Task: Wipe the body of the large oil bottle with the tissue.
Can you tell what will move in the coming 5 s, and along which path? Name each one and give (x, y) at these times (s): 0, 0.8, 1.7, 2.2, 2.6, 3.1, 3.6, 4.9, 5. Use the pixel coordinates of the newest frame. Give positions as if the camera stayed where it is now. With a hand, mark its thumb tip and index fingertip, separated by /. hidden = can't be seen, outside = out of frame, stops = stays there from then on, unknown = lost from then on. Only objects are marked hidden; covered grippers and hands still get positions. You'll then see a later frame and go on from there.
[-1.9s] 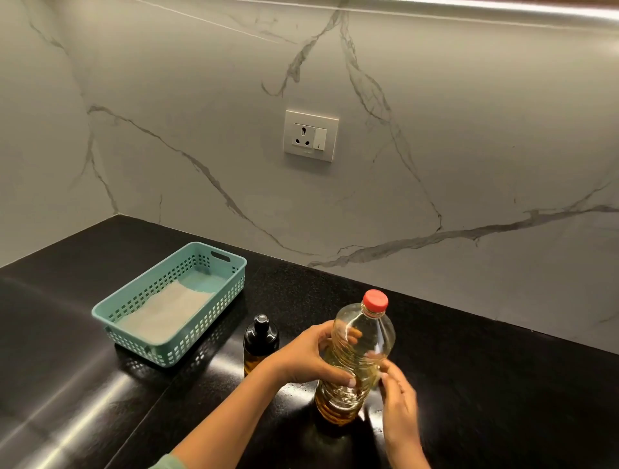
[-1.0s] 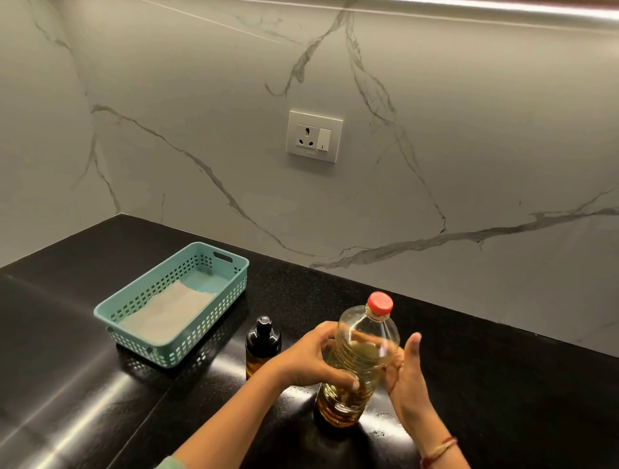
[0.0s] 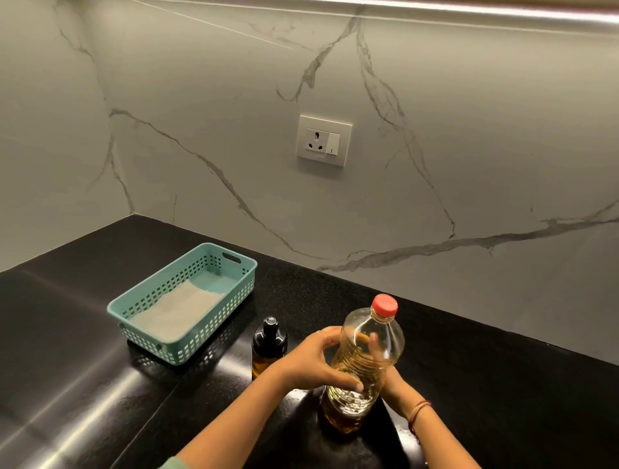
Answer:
left hand: (361, 383)/(367, 337) (362, 384)/(370, 340) (360, 384)/(367, 339) (360, 384)/(367, 341) (359, 386)/(367, 342) (357, 386)/(366, 342) (361, 387)/(367, 339) (361, 399)/(354, 360) (362, 399)/(356, 365)
right hand: (354, 347)/(345, 346) (359, 435)/(358, 416) (361, 450)/(366, 399) unknown

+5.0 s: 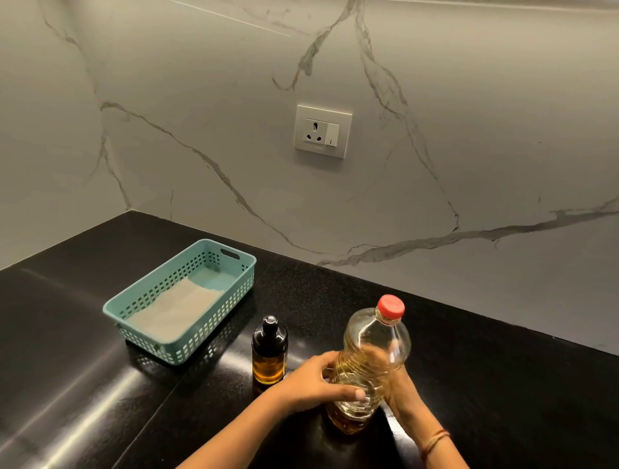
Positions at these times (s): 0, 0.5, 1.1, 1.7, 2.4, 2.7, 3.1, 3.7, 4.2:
crumpled white tissue: hidden hidden hidden hidden (330, 408) (324, 401) (351, 444) (334, 419) (334, 413)
left hand: (365, 399)/(358, 362) (357, 426)/(348, 358) (368, 440)/(350, 361) (377, 455)/(341, 365) (364, 447)/(337, 395) (332, 419)/(326, 407) (359, 463)/(361, 451) (369, 403)/(371, 333) (366, 399)/(372, 353)
right hand: (366, 345)/(352, 343) (343, 398)/(378, 336) (348, 387)/(369, 348) (345, 386)/(368, 348) (346, 390)/(369, 350) (348, 394)/(369, 342) outside/(344, 437) (332, 421)/(334, 427) (343, 415)/(339, 416)

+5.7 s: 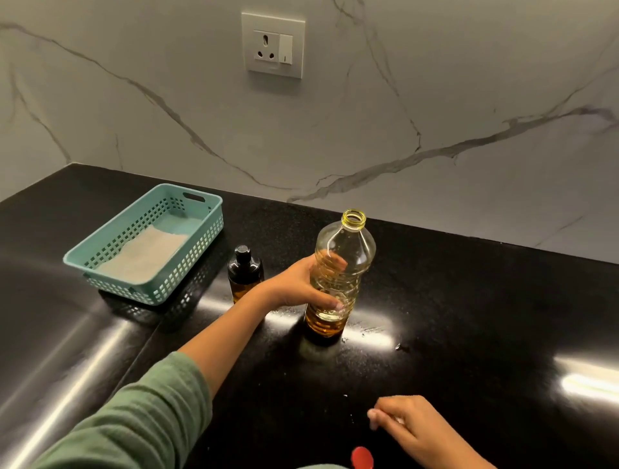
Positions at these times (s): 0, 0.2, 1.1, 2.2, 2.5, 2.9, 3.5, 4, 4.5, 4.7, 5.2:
crumpled white tissue: hidden hidden outside (405, 270) (401, 196) (381, 196) (378, 194) (373, 194) hidden hidden hidden
red bottle cap: (362, 458) (362, 458) outside (359, 266) (361, 203) (352, 213) stops
right hand: (365, 411)/(368, 428) (367, 421)/(349, 414) outside/(339, 456) (359, 285)/(354, 245) (361, 217)/(354, 192) (352, 222)/(339, 206) (346, 223)/(344, 207) (338, 220)/(354, 213) (345, 229)/(336, 198) (340, 224)/(338, 210) (347, 224)/(334, 208)

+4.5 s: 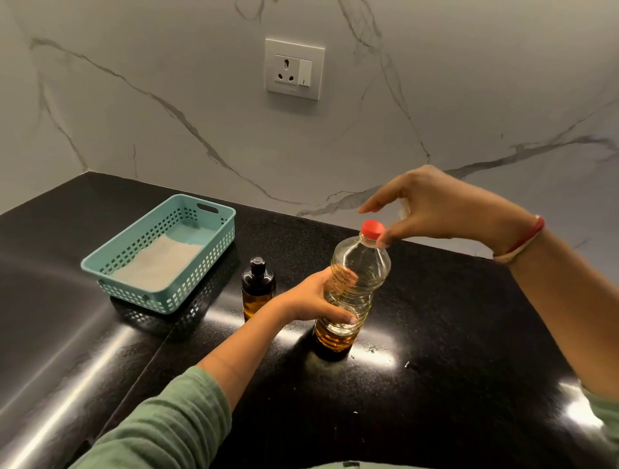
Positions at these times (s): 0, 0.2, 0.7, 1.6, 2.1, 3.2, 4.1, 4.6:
crumpled white tissue: hidden hidden hidden hidden hidden (363, 325) (359, 339) (336, 350)
right hand: (366, 244)/(356, 214) (359, 239)/(357, 226) (366, 240)/(353, 224) (368, 241)/(351, 217) (367, 241)/(353, 222) (362, 325)/(361, 317) (357, 345)/(358, 341) (336, 356)/(336, 348)

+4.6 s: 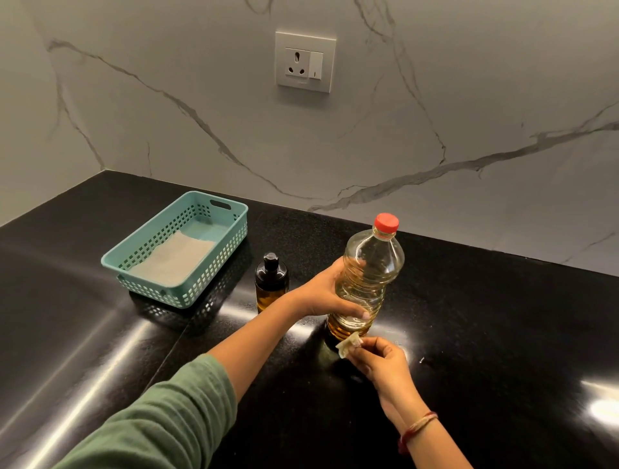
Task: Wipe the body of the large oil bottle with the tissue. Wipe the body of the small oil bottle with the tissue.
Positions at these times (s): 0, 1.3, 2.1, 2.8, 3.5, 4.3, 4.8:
crumpled white tissue: (349, 345) (263, 251) (269, 258) (272, 257) (275, 252) (269, 254) (263, 255)
small dark amber oil bottle: (272, 284) (260, 281) (261, 276) (263, 279) (264, 279) (266, 279) (259, 280)
left hand: (363, 317)/(364, 268) (278, 279)/(277, 258) (279, 272)/(279, 259) (280, 276)/(278, 257) (280, 279)/(275, 253) (281, 276)/(275, 250) (280, 276)/(275, 245)
right hand: (350, 351)/(350, 343) (264, 253)/(264, 249) (276, 264)/(271, 243) (281, 263)/(274, 245) (286, 259)/(268, 249) (280, 241)/(284, 243) (267, 251)/(272, 239)

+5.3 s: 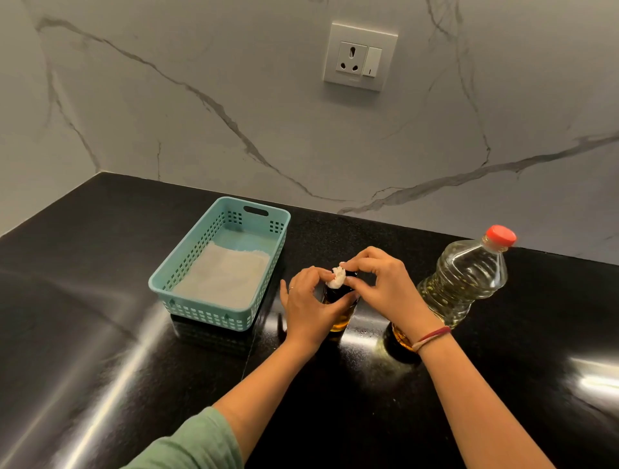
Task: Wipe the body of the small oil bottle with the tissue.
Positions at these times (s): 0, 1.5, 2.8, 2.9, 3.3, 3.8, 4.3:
crumpled white tissue: (337, 278) (341, 261) (345, 289) (347, 291) (356, 287) (360, 282) (329, 263)
left hand: (358, 291)/(339, 281) (331, 270)/(343, 268) (349, 325)/(346, 294) (352, 333)/(347, 297) (359, 318)/(341, 269) (359, 309)/(342, 272) (356, 309)/(338, 268)
right hand: (344, 279)/(339, 264) (344, 277)/(339, 262) (343, 309)/(341, 285) (345, 310)/(343, 291) (361, 284)/(359, 274) (365, 284)/(359, 279) (346, 269)/(334, 263)

